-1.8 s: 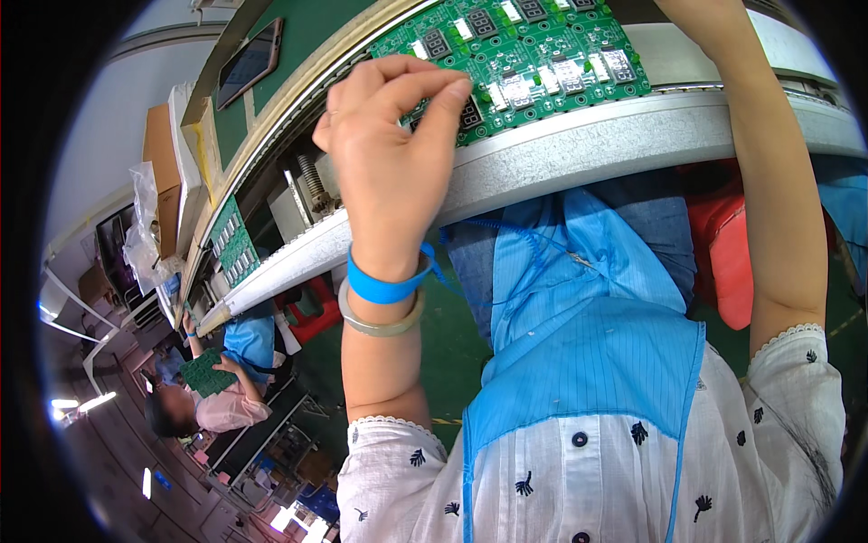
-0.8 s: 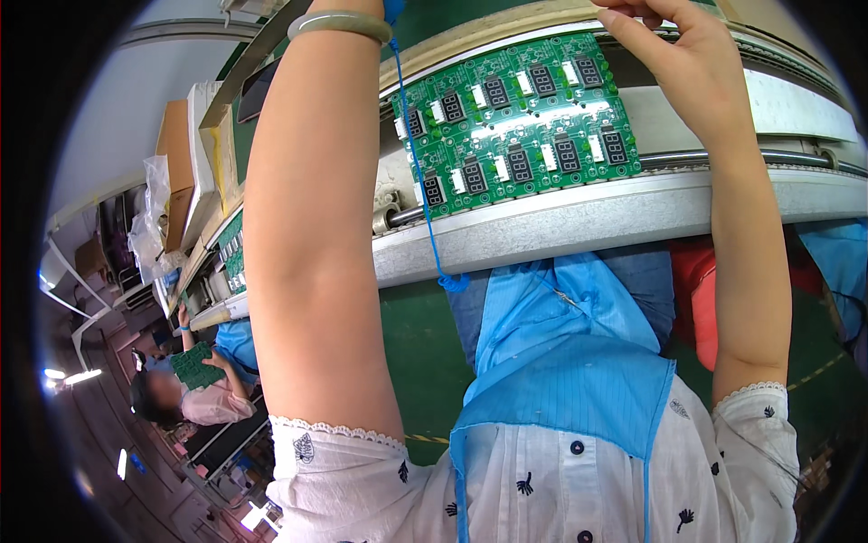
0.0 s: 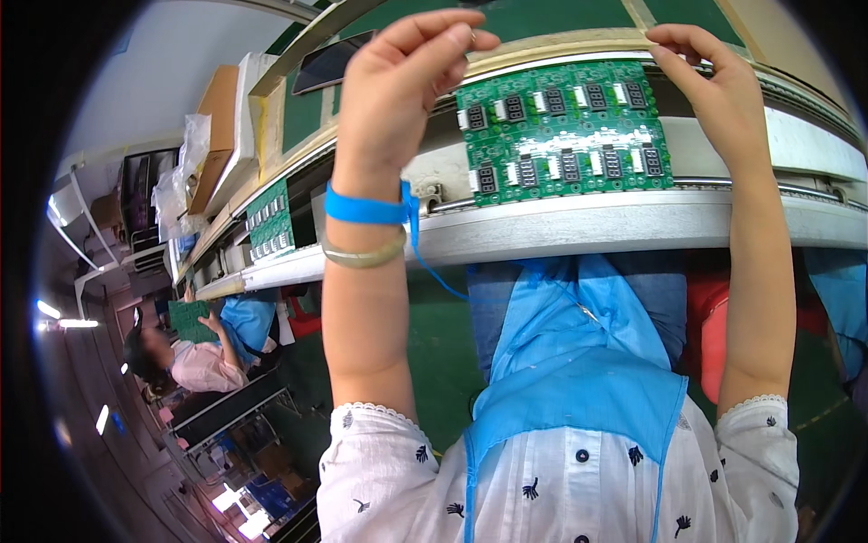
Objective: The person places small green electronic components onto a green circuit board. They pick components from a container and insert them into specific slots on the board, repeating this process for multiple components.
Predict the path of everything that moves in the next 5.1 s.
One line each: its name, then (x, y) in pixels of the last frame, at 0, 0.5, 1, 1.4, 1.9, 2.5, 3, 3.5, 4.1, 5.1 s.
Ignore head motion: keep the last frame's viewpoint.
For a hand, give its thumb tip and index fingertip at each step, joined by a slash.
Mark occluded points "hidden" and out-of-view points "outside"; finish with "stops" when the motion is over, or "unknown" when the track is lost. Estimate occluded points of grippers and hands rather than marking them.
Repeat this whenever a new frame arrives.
green circuit board panel with displays: (560, 133) (560, 133) (560, 133) (560, 133) (560, 133) (560, 133) (560, 133) (571, 118) (783, 136) hidden
small green LED component: (472, 37) (472, 117) (500, 151) (512, 164) (510, 166) (511, 168) hidden hidden hidden hidden
left hand: (458, 35)/(474, 18) (456, 123)/(469, 98) (488, 157)/(489, 145) (502, 166)/(501, 161) (495, 167)/(497, 156) (498, 170)/(498, 165) (383, 170)/(395, 182) (383, 177)/(398, 194) (388, 174)/(397, 193) (405, 174)/(408, 186)
right hand: (658, 51)/(655, 39) (666, 55)/(662, 40) (670, 55)/(665, 41) (661, 55)/(660, 46) (659, 55)/(656, 45) (660, 53)/(659, 44) (659, 58)/(656, 41) (426, 227)/(460, 194) (642, 149)/(669, 152) (788, 140)/(786, 146)

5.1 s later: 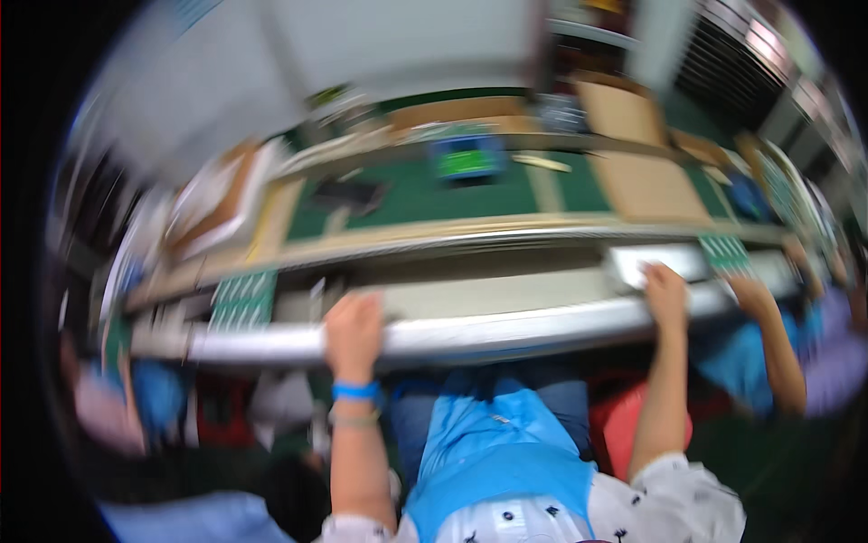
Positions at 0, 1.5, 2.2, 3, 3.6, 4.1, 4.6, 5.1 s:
green circuit board panel with displays: (244, 299) (273, 300) (468, 282) (477, 287) stops
small green LED component: hidden hidden hidden hidden hidden (485, 187) (465, 212) (468, 212)
small green LED component: hidden hidden hidden hidden hidden (445, 193) (431, 220) (433, 220)
left hand: (376, 298)/(373, 309) (296, 295)/(286, 307) (498, 320)/(490, 295) (449, 158)/(448, 161) (456, 152)/(454, 155) (437, 196)/(437, 189) (425, 224)/(436, 208) (427, 224)/(435, 218)
right hand: (646, 267)/(647, 273) (656, 266)/(658, 267) (641, 268)/(642, 265) (477, 158)/(478, 157) (471, 154)/(470, 151) (489, 186)/(480, 184) (470, 215)/(462, 206) (471, 214)/(466, 208)

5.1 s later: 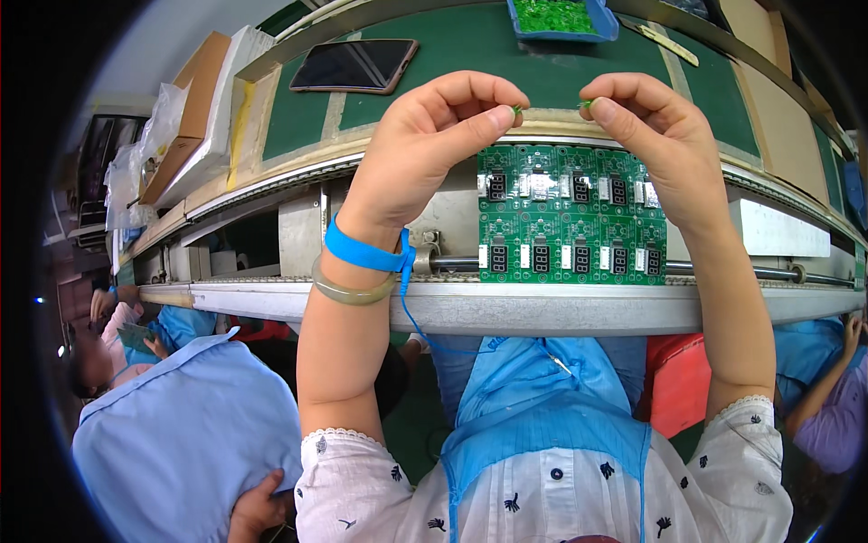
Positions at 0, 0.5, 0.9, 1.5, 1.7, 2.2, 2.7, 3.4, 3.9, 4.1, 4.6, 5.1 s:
small green LED component: (586, 105) (577, 123) (568, 160) (562, 179) stops
small green LED component: (517, 110) (523, 122) (519, 120) (522, 123) (522, 118) hidden hidden (509, 167) (515, 176) stops
left hand: (507, 117)/(519, 103) (507, 130)/(519, 106) (512, 118)/(508, 111) (524, 121)/(527, 111) (526, 117)/(527, 107) (515, 126)/(520, 109) (524, 114)/(522, 99) (498, 171)/(506, 153) (500, 177)/(517, 157) (501, 178)/(519, 156) (500, 179)/(520, 154) (506, 164)/(514, 140)
right hand: (591, 110)/(577, 93) (579, 126)/(572, 117) (578, 163)/(580, 148) (574, 177)/(576, 163) (577, 177)/(574, 163) (571, 178)/(575, 167) (581, 167)/(583, 153) (608, 141)/(612, 130) (601, 140)/(612, 138) (601, 140)/(611, 135) (606, 144)/(613, 139) (608, 130)/(611, 126)

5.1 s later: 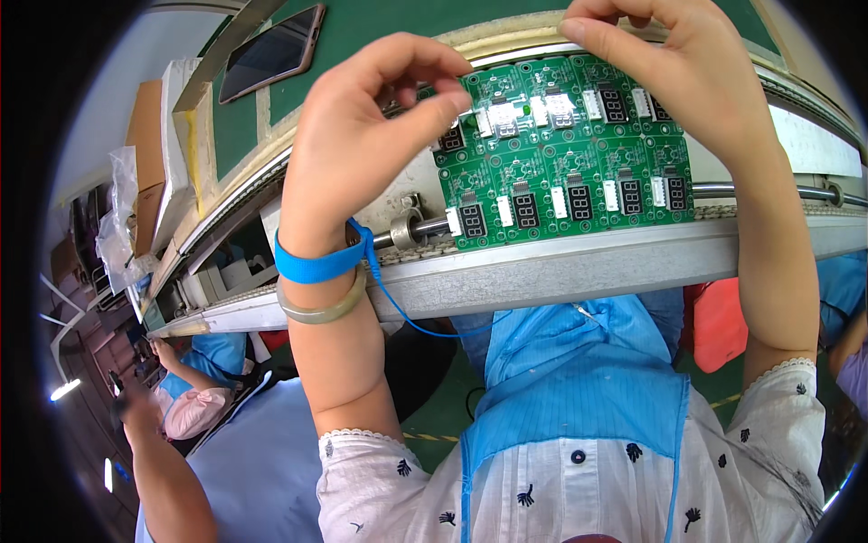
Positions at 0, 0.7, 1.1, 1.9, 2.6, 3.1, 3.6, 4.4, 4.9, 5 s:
small green LED component: hidden hidden hidden hidden (655, 23) (652, 34) (635, 81) (629, 95) (628, 86) (628, 100)
small green LED component: hidden hidden hidden hidden (580, 24) (579, 29) (575, 42) (577, 43) (585, 54) (586, 61)
left hand: (456, 101)/(459, 70) outside outside outside (570, 18)/(575, 6) (570, 29)/(575, 13) (555, 45)/(549, 46) (571, 43)/(559, 44) (574, 47)/(561, 52) (576, 58)/(562, 58)
right hand: (574, 25)/(579, 21) outside outside outside (673, 28)/(649, 10) (671, 46)/(651, 21) (659, 86)/(652, 73) (655, 94)/(641, 78) (657, 77)/(641, 67) (664, 57)/(649, 44)

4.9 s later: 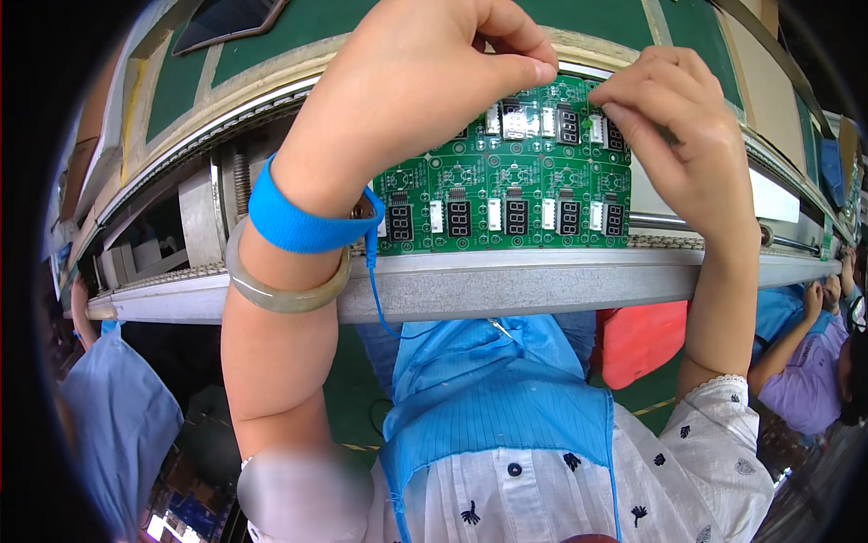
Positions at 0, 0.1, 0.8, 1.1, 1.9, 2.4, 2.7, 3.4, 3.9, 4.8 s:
small green LED component: (557, 72) (557, 79) (539, 105) (538, 111) stops
left hand: (549, 63)/(533, 65) (547, 74)/(531, 72) (513, 100)/(513, 88) (510, 106)/(510, 94) (509, 110)/(510, 96) (506, 112)/(507, 98) outside outside outside (362, 38)/(375, 26)
right hand: (620, 109)/(607, 96) (633, 91)/(622, 76) (648, 84)/(642, 73) (655, 86)/(646, 72) unknown

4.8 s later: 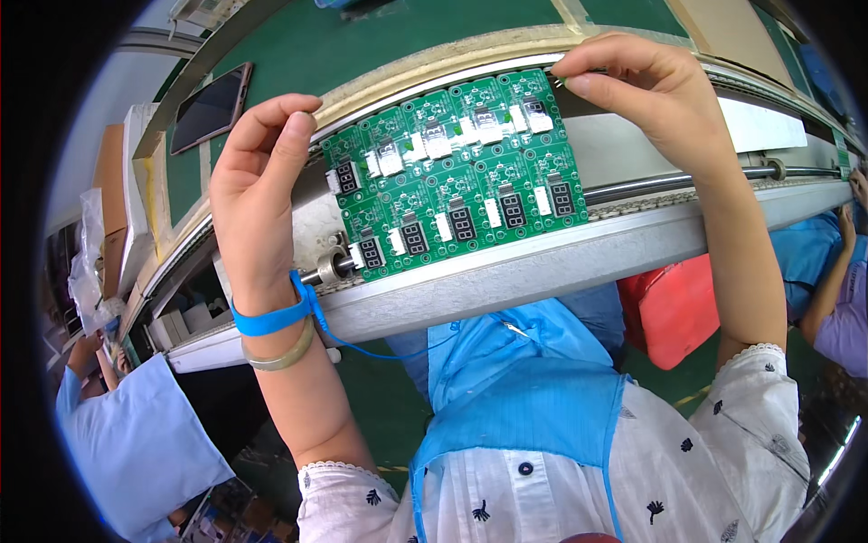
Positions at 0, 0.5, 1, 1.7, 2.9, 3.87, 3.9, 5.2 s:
small green LED component: (557, 80) (558, 107) (549, 110) (540, 108) stops
small green LED component: (313, 115) (314, 115) (319, 111) (330, 104) (357, 144) (375, 167) stops
left hand: (297, 120)/(306, 104) (299, 123)/(304, 100) (305, 121)/(312, 98) (316, 115)/(325, 92) (339, 160)/(340, 143) (356, 178)/(356, 160) stops
right hand: (581, 86)/(566, 70) (586, 103)/(552, 68) (578, 99)/(535, 60) outside outside (445, 21)/(441, 13) (445, 21)/(441, 13) (434, 61)/(417, 50)

